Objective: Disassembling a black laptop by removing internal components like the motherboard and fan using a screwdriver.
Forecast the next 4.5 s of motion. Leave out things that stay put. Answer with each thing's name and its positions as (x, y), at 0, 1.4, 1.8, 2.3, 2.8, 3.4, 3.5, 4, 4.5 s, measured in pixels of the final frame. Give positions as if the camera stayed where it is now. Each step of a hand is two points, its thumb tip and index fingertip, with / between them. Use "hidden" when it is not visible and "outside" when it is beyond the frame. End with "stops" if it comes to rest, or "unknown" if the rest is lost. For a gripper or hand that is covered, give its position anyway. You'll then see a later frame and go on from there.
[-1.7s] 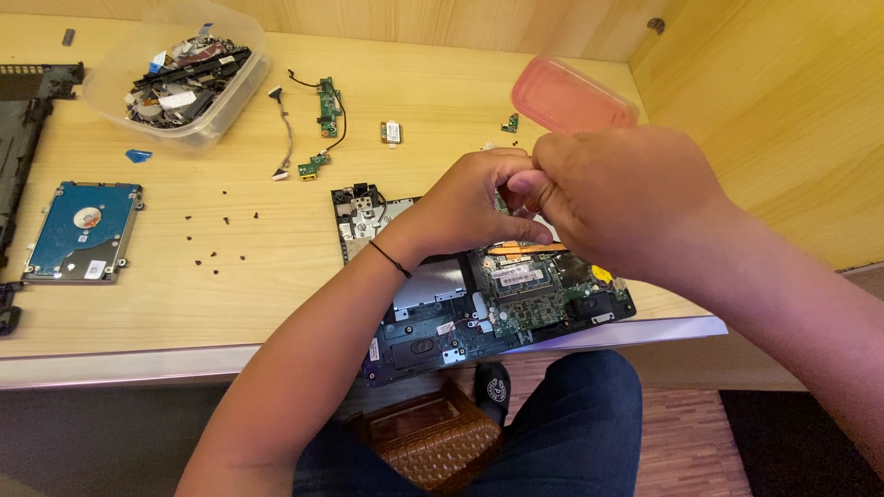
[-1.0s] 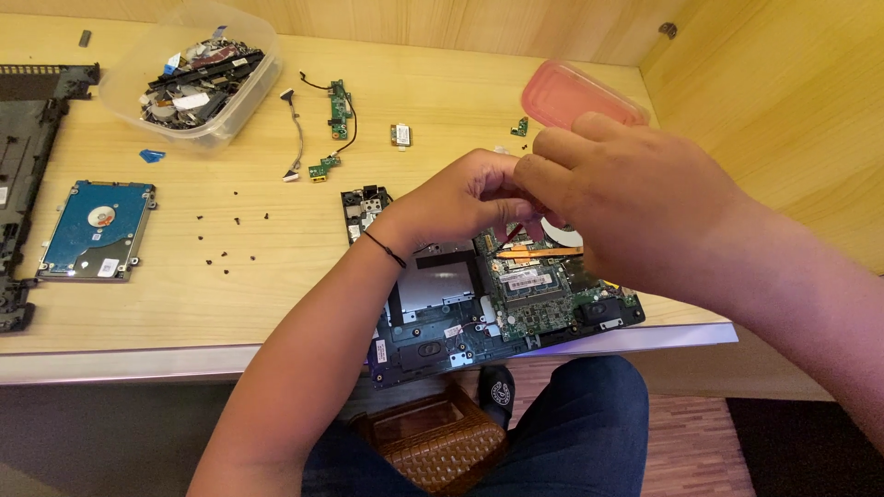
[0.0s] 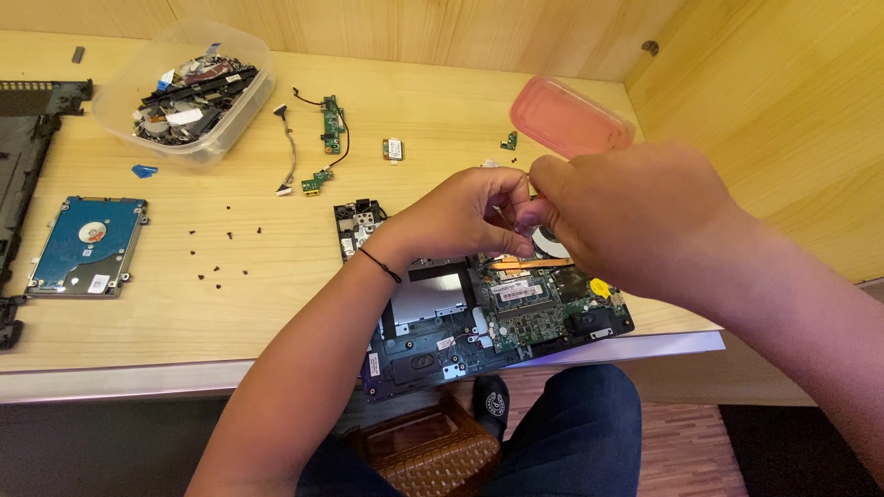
red-handled screwdriver: (528, 221) (515, 260) (514, 265) (534, 246) (526, 264) (526, 259) (525, 262) (522, 269) (524, 270)
left hand: (532, 257)/(514, 225) (531, 256)/(533, 251) (536, 264)/(533, 260) (524, 257)/(510, 244) (534, 275)/(534, 262) (542, 280)/(552, 241) (544, 283)/(541, 248) (542, 289)/(545, 271) (539, 270)/(538, 269)
right hand: (556, 209)/(578, 204) (578, 250)/(523, 257) (575, 252)/(512, 258) (563, 226)/(580, 229) (571, 260)/(517, 237) (538, 243)/(545, 232) (541, 253)/(537, 226) (572, 273)/(535, 262) (542, 268)/(516, 230)

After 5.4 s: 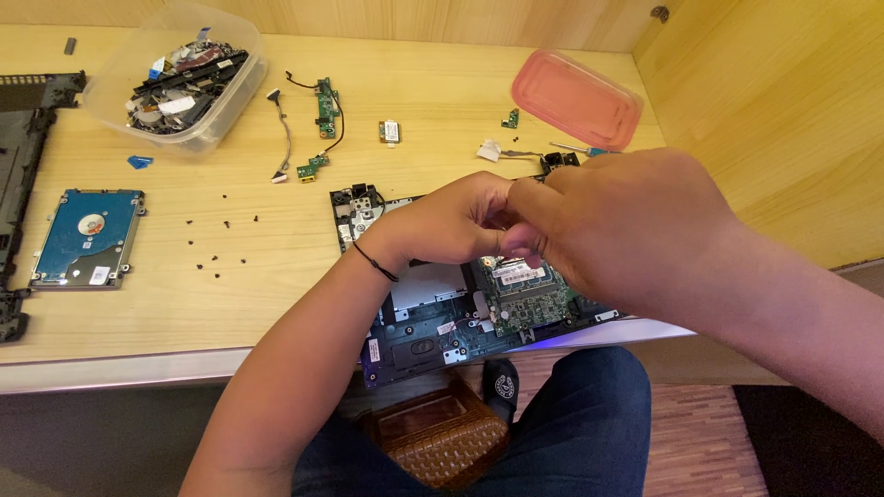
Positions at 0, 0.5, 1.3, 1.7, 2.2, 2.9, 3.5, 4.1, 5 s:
red-handled screwdriver: (522, 244) (523, 251) (542, 234) (542, 234) (542, 232) (573, 229) (602, 212) (590, 220) (571, 237)
left hand: (528, 245)/(510, 246) (542, 261)/(529, 259) (571, 252)/(557, 255) (572, 252)/(565, 254) (571, 250)/(566, 251) (568, 246)/(576, 232) (587, 238)/(592, 224) (566, 233)/(583, 229) (580, 252)/(559, 240)
right hand: (540, 224)/(549, 209) (537, 244)/(525, 215) (623, 255)/(574, 237) (627, 254)/(571, 235) (625, 248)/(560, 229) (610, 217)/(619, 216) (660, 213)/(607, 216) (640, 218)/(629, 192) (631, 237)/(552, 209)

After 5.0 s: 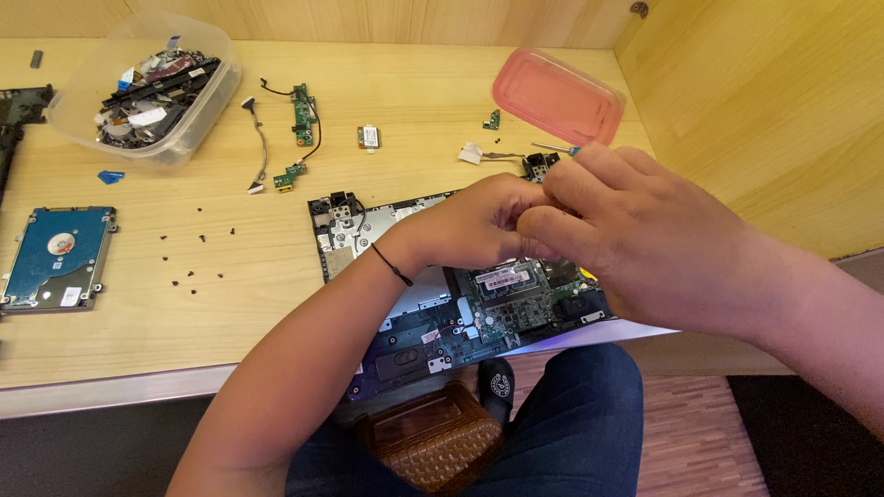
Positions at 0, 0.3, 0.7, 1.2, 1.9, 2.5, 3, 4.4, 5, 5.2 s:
red-handled screwdriver: (550, 244) (552, 241) (552, 226) (551, 230) (559, 225) (554, 225) (641, 168) (590, 112) (563, 150) (562, 153)
left hand: (560, 258)/(538, 246) (568, 266)/(556, 232) (572, 267)/(555, 226) (553, 235)/(549, 239) (563, 247)/(547, 234) (565, 259)/(550, 235) (512, 212)/(519, 199) (489, 219)/(512, 228) (501, 208)/(515, 200) (502, 209)/(511, 207)
right hand: (609, 243)/(528, 217) (578, 250)/(544, 219) (595, 242)/(549, 202) (607, 241)/(543, 233) (587, 240)/(547, 214) (619, 248)/(561, 234) (614, 187)/(640, 140) (617, 62)/(611, 49) (537, 110)/(535, 96) (538, 112)/(533, 100)

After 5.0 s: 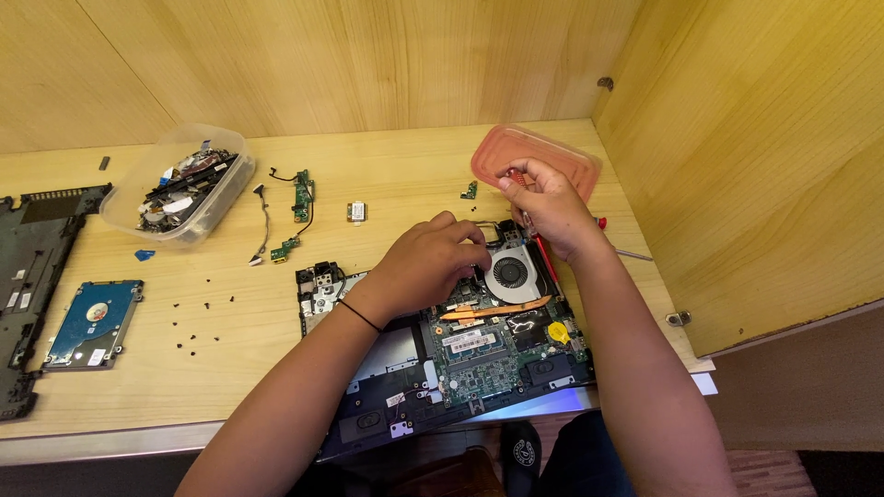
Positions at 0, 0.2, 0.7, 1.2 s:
left hand: (470, 273)/(482, 266) (470, 274)/(477, 273) (469, 267)/(480, 261) (485, 261)/(478, 263)
right hand: (501, 182)/(501, 169) (501, 184)/(498, 173) (506, 203)/(498, 168) (511, 216)/(505, 187)

